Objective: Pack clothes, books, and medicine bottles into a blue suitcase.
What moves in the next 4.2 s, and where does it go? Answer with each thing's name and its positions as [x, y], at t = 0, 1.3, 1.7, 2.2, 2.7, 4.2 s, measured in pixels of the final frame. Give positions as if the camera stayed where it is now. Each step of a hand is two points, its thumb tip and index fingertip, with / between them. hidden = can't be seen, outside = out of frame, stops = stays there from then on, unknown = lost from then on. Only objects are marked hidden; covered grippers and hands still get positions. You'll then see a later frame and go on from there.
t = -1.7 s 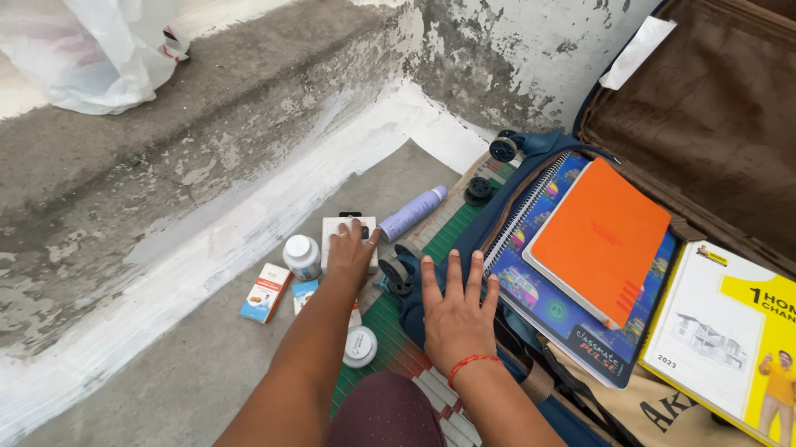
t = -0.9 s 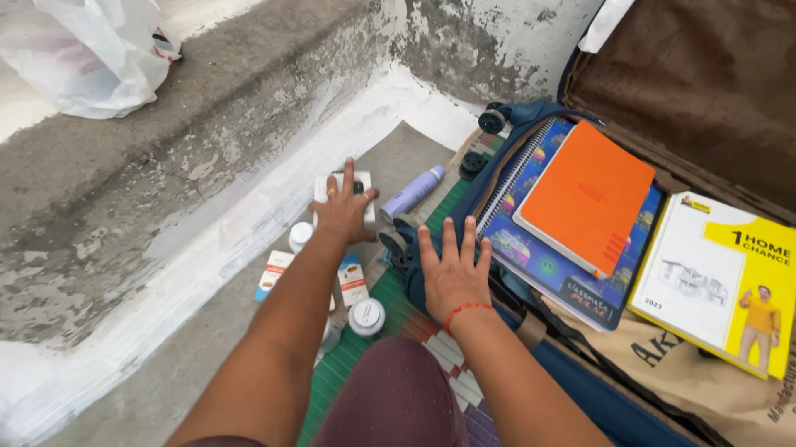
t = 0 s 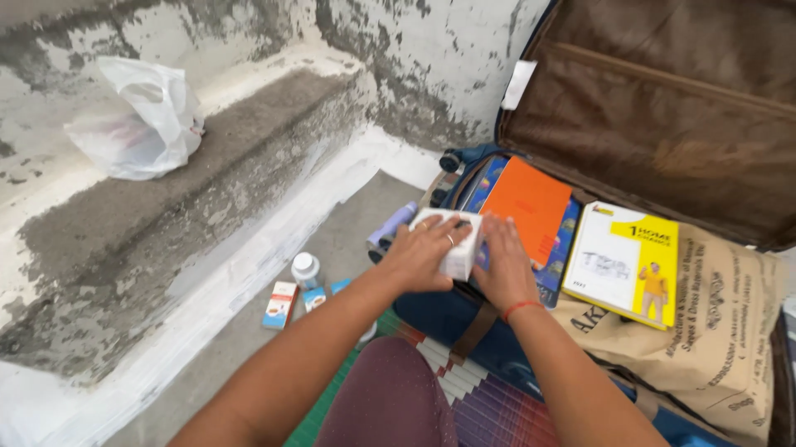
white square box: [448, 241] [494, 269] [477, 280] hidden hidden hidden
white medicine bottle: [306, 269] [306, 269] [306, 269] [306, 269] [306, 269] [315, 219]
white medicine bottle: [367, 333] hidden hidden hidden hidden [351, 270]
left hand: [445, 282]/[468, 227] [466, 274]/[489, 253] [452, 280]/[471, 268] [452, 281]/[451, 278] [437, 240]/[436, 238] [320, 241]/[312, 217]
right hand: [476, 268]/[489, 216] [502, 293]/[504, 261] [488, 301]/[483, 278] [475, 286]/[481, 305] [456, 285]/[458, 297] [360, 283]/[373, 258]

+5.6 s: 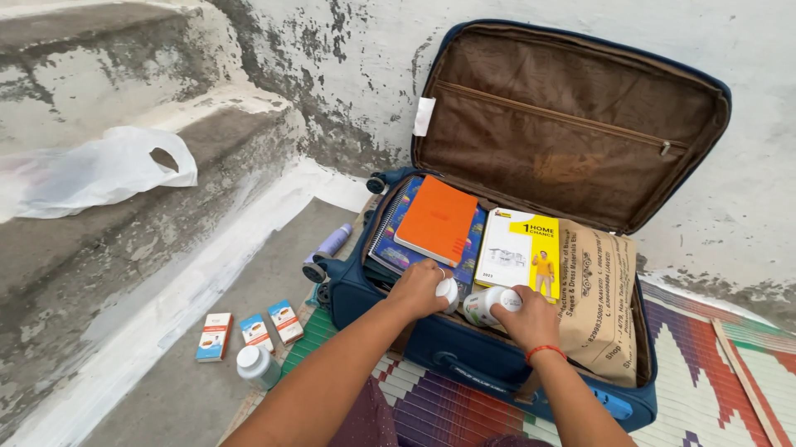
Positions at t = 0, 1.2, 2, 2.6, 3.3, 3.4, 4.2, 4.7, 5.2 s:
white medicine bottle: [446, 293] [452, 314] [444, 327] hidden hidden hidden hidden hidden hidden
white medicine bottle: [491, 305] [475, 325] [474, 323] hidden hidden hidden hidden hidden hidden
white-capped medicine bottle: [257, 366] [257, 366] [257, 366] [257, 366] [257, 366] [257, 366] [268, 335] [299, 286] [327, 283]
small white, orange and blue medicine box: [256, 334] [256, 334] [256, 334] [256, 334] [256, 334] [256, 334] [256, 334] [248, 331] [240, 328]
left hand: [444, 301]/[449, 273] [453, 324]/[452, 304] [436, 320]/[444, 323] [430, 321]/[429, 316] [392, 287]/[395, 282] [353, 281]/[357, 271] [266, 337]/[253, 318] [253, 308]/[244, 308] [258, 345]/[241, 334]
right hand: [495, 307]/[513, 292] [473, 332]/[480, 315] [469, 328]/[479, 324] [462, 335]/[459, 332] [404, 291]/[411, 289] [371, 281]/[374, 278] [270, 348]/[269, 308] [275, 301]/[295, 261] [301, 295]/[326, 254]

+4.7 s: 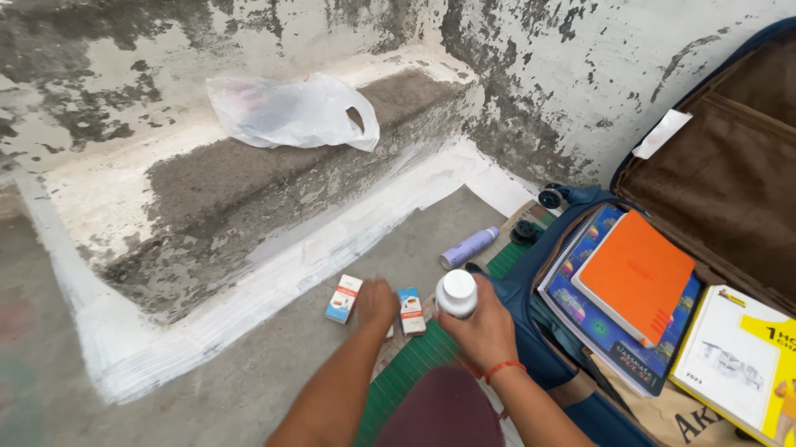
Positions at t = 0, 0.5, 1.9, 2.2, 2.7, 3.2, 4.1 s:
white-capped medicine bottle: [456, 296] [488, 306] [698, 411] [755, 446] outside outside outside
small white, orange and blue medicine box: [378, 309] [373, 300] [658, 355] [723, 409] [730, 439] outside hidden
left hand: [394, 289]/[384, 284] [383, 324]/[371, 305] [624, 384]/[615, 361] [681, 433]/[676, 406] outside/[683, 426] outside/[707, 436] outside
right hand: [440, 314]/[473, 276] [472, 320]/[513, 282] [685, 434]/[753, 420] outside outside outside outside/[739, 440]

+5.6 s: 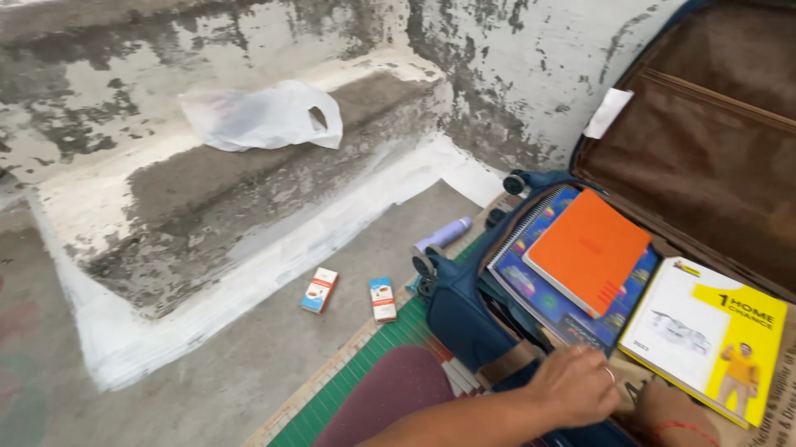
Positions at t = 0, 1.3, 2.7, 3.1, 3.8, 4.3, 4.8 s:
small white, orange and blue medicine box: [320, 289] [318, 290] [518, 287] hidden hidden hidden hidden
small white, orange and blue medicine box: [382, 299] [380, 299] [549, 315] [550, 328] [534, 332] [528, 331] hidden
left hand: [615, 392]/[597, 392] [317, 308]/[311, 290] [508, 315]/[516, 281] [524, 324]/[526, 307] [517, 324]/[518, 312] [514, 329]/[513, 304] [523, 336]/[515, 312]
right hand: [626, 408]/[647, 401] [356, 338]/[360, 315] [557, 329]/[563, 301] [555, 342]/[563, 313] [549, 342]/[549, 326] [538, 336]/[542, 336] [533, 339]/[535, 340]

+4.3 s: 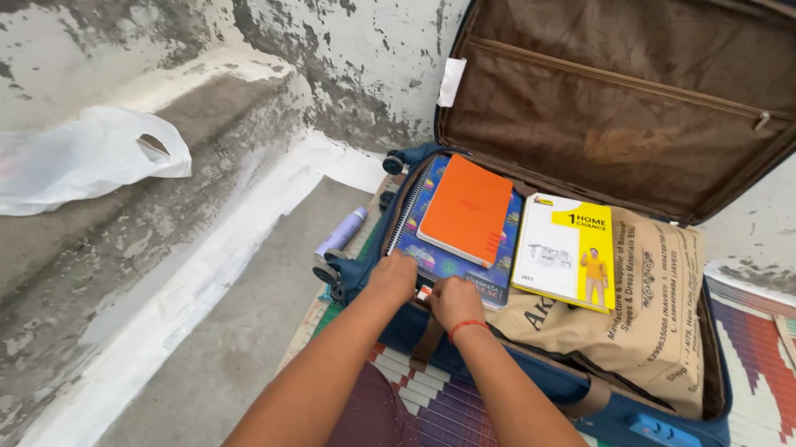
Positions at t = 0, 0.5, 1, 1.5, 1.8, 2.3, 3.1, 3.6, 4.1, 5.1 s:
lavender spray can: [342, 233] [342, 233] [342, 233] [342, 233] [338, 235] [332, 231] [343, 208] [346, 230] [431, 252] [481, 309]
left hand: [411, 295]/[405, 274] [420, 299]/[409, 281] [413, 293]/[409, 280] [344, 217]/[342, 218] [325, 254]/[322, 238] [321, 251]/[309, 236] [294, 227]/[302, 223] [320, 291]/[316, 296] [332, 225]/[329, 213] [447, 307]/[463, 283]
right hand: [432, 294]/[435, 293] [427, 298]/[430, 298] [437, 298]/[437, 298] [402, 289]/[415, 299] [406, 305]/[418, 307] [337, 248]/[342, 232] [375, 204]/[359, 178] [379, 226]/[368, 201] [459, 269]/[458, 229] [512, 331]/[516, 307]

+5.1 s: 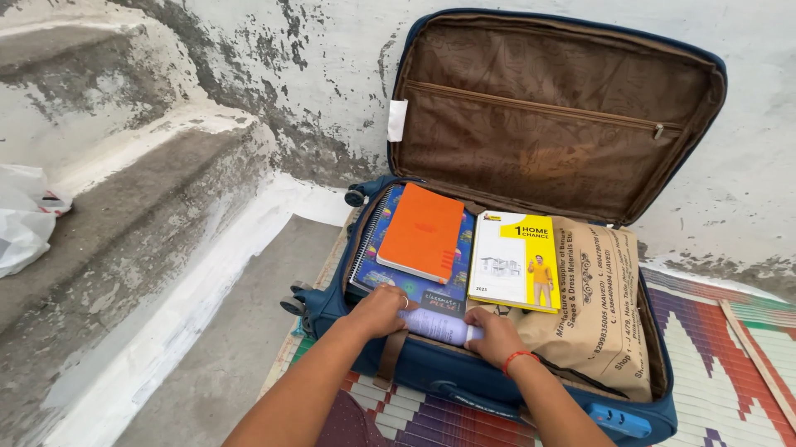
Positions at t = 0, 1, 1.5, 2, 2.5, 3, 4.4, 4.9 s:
lavender spray can: [438, 327] [454, 352] stops
teal razor: [298, 330] [298, 330] [298, 330] hidden hidden hidden [439, 305] [453, 337]
left hand: [404, 328]/[417, 304] [427, 330]/[421, 330] [403, 307]/[400, 306] [291, 339]/[289, 329] [296, 338]/[279, 317] [307, 340]/[292, 320] [432, 317]/[437, 300] [440, 333]/[453, 326]
right hand: [467, 344]/[468, 321] [487, 351]/[484, 350] [409, 312]/[417, 316] [299, 358]/[298, 350] [304, 340]/[300, 331] [318, 324]/[296, 300] [481, 334]/[473, 326] [496, 344]/[488, 338]

